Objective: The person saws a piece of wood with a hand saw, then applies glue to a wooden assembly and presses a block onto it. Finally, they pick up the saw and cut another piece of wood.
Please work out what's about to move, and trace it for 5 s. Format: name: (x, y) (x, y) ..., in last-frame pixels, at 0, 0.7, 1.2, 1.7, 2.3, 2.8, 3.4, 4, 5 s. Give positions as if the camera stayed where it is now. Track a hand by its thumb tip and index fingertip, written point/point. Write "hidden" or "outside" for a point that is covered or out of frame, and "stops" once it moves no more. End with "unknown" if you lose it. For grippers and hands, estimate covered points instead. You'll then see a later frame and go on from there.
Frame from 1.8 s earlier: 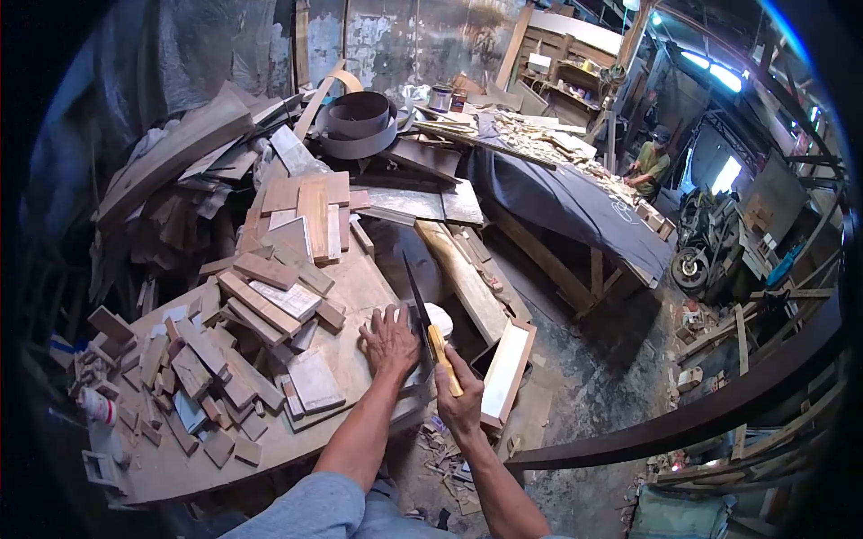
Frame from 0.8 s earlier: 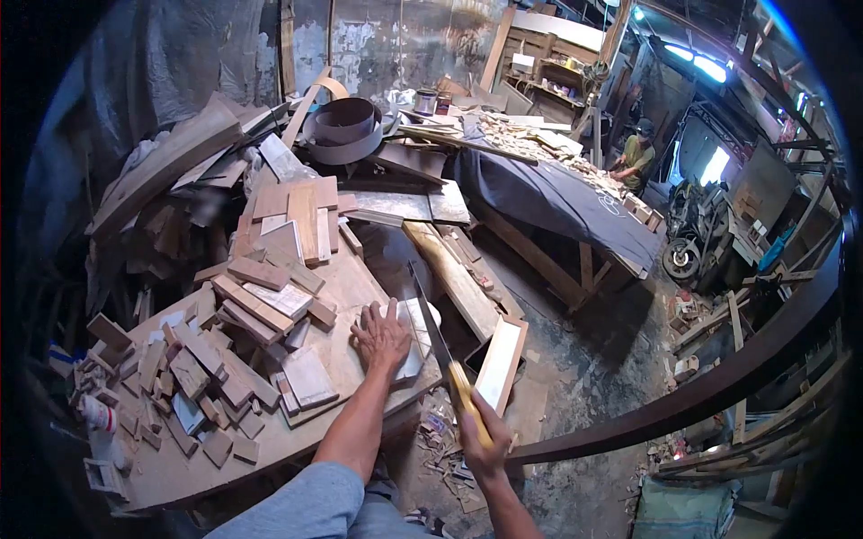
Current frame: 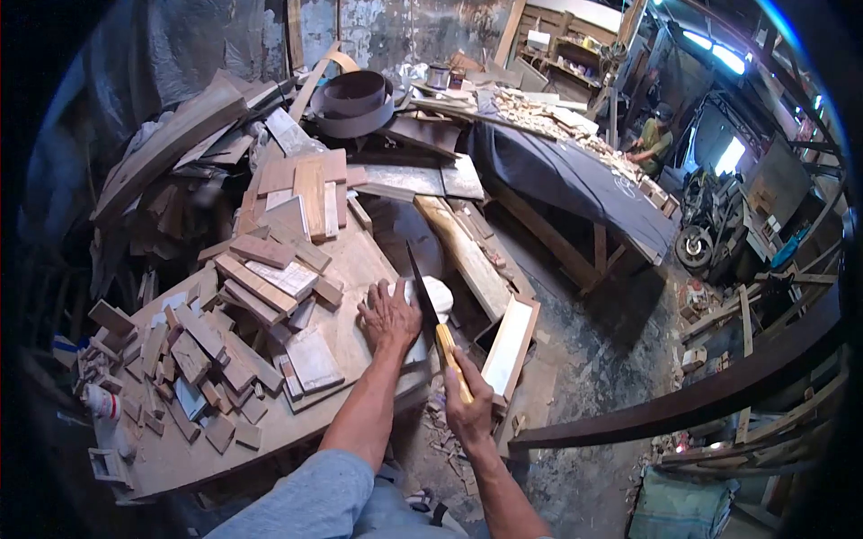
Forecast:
hand saw with yellow handle: (440, 327) (483, 356) (432, 297) (462, 405) (440, 312) (419, 305) (496, 475) (425, 301) (478, 459)
right hand: (450, 369)/(457, 347) (501, 415)/(510, 389) (445, 334)/(451, 317) (484, 464)/(490, 441) (455, 368)/(462, 343) (425, 345)/(434, 322) (521, 533)/(533, 507) (434, 346)/(442, 325) (497, 522)/(505, 498)

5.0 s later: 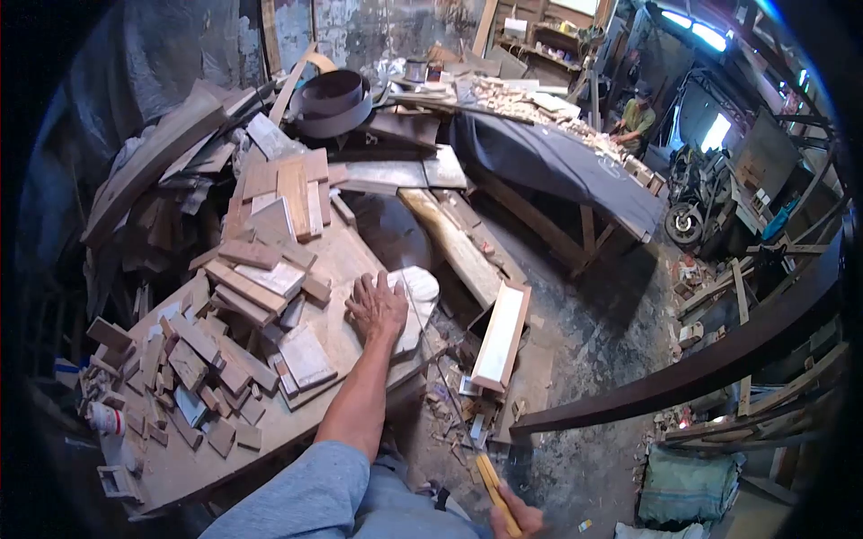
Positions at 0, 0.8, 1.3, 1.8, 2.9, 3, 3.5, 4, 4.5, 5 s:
hand saw with yellow handle: (472, 442) (420, 288) (425, 298) (433, 330) (412, 289) (410, 293) (458, 406) (464, 361) (427, 337) (399, 272)
right hand: (495, 505)/(502, 480) (442, 322)/(448, 305) (445, 336)/(449, 318) (449, 378)/(454, 356) (427, 328)/(435, 307) (424, 333)/(432, 311) (478, 471)/(485, 445) (482, 428)/(493, 396) (439, 404)/(454, 368) (403, 308)/(413, 288)

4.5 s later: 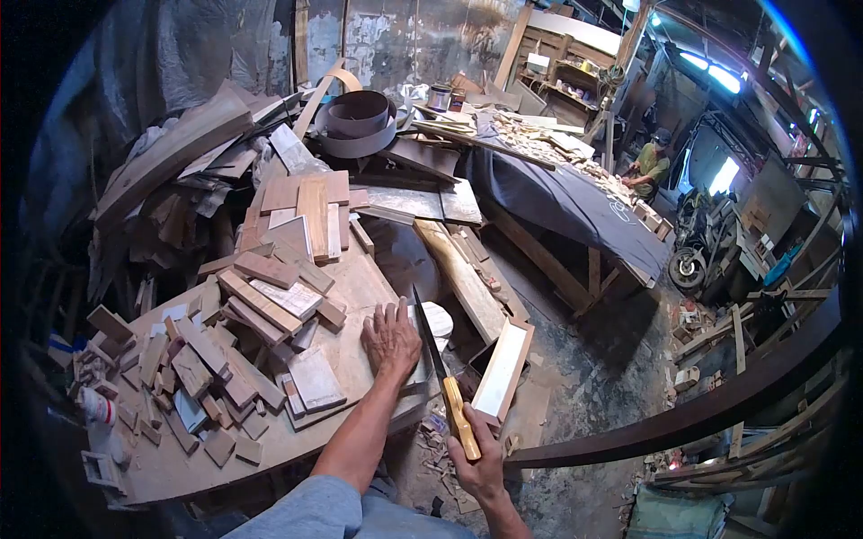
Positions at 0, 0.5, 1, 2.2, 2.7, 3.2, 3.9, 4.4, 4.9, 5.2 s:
hand saw with yellow handle: (444, 375) (422, 310) (443, 363) (438, 358) (444, 388) (447, 394) (431, 324) (431, 331) (435, 337) (443, 374)
right hand: (450, 439)/(467, 406) (422, 345)/(433, 326) (453, 417)/(466, 395) (449, 414)/(460, 394) (458, 448)/(467, 429) (456, 457)/(467, 436) (431, 368)/(440, 349) (434, 379)/(444, 360) (438, 381)/(447, 362) (446, 426)/(456, 406)

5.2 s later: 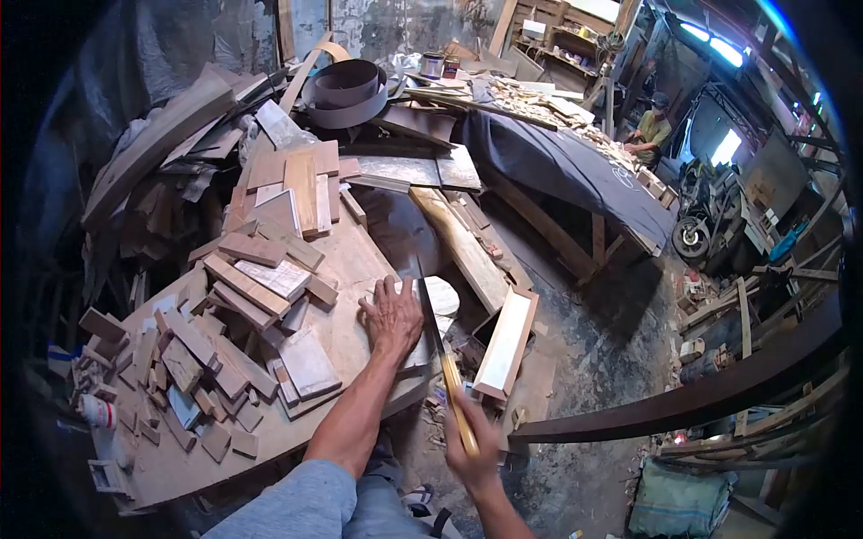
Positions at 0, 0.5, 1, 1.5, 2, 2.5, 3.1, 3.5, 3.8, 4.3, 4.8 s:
hand saw with yellow handle: (442, 354) (436, 329) (435, 317) (431, 306) (428, 292) (429, 285) (421, 275) (451, 311) (414, 262) (422, 274) (451, 335)
pale wood piece with rounded end: (423, 310) (423, 310) (423, 310) (422, 309) (418, 313) (421, 308) (412, 296) stops
left hand: (412, 294)/(405, 279) (412, 297)/(408, 283) (413, 299)/(407, 286) (413, 298)/(406, 284) (405, 270)/(398, 278) (410, 267)/(406, 273) (405, 304)/(396, 273) (404, 300)/(395, 273) (403, 305)/(395, 275) (408, 296)/(400, 272) (402, 296)/(393, 271)
right hand: (448, 412)/(458, 390) (445, 384)/(453, 363) (440, 371)/(451, 349) (438, 357)/(446, 339) (425, 351)/(441, 323) (429, 344)/(448, 315) (432, 326)/(442, 302) (470, 368)/(479, 336) (425, 300)/(433, 283) (437, 323)/(443, 304) (471, 390)/(476, 366)

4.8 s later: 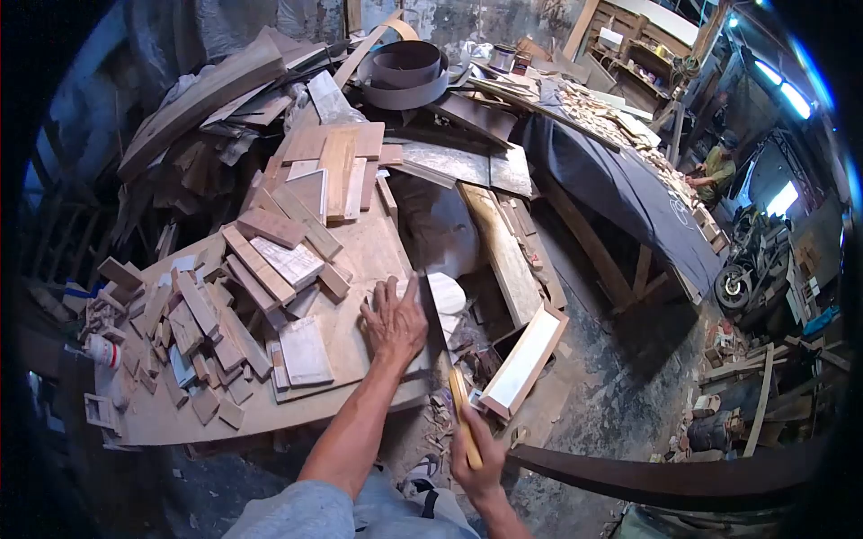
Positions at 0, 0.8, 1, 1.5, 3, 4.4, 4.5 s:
hand saw with yellow handle: (449, 365) (518, 404) (478, 364) (456, 376) (436, 329) (436, 338) (429, 315)
left hand: (414, 306)/(410, 277) (418, 320)/(402, 293) (432, 314)/(413, 285) (420, 318)/(411, 285) (414, 315)/(410, 286) stops
right hand: (455, 428)/(467, 405) (533, 472)/(544, 446) (494, 428)/(507, 401) (469, 438)/(480, 414) (446, 382)/(456, 357) (448, 395)/(458, 370) (439, 366)/(448, 338)

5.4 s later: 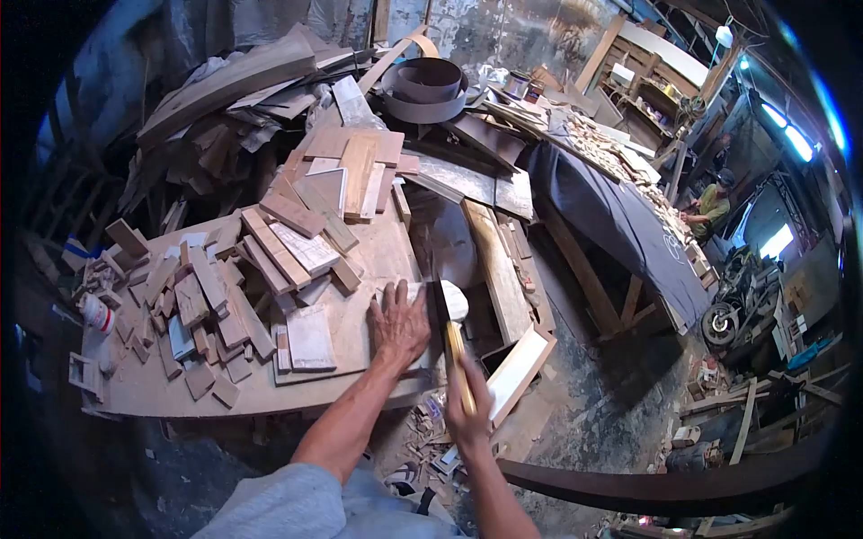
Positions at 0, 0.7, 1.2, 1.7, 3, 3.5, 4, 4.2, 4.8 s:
hand saw with yellow handle: (449, 323) (454, 374) (455, 390) (451, 385) (446, 315) (440, 310) (440, 308) (457, 389) (457, 414)
right hand: (453, 380)/(462, 356) (461, 437)/(473, 413) (456, 455)/(469, 434) (458, 457)/(469, 434) (452, 364)/(460, 343) (442, 357)/(452, 335) (443, 362)/(451, 339) (459, 454)/(469, 434) (462, 471)/(472, 450)

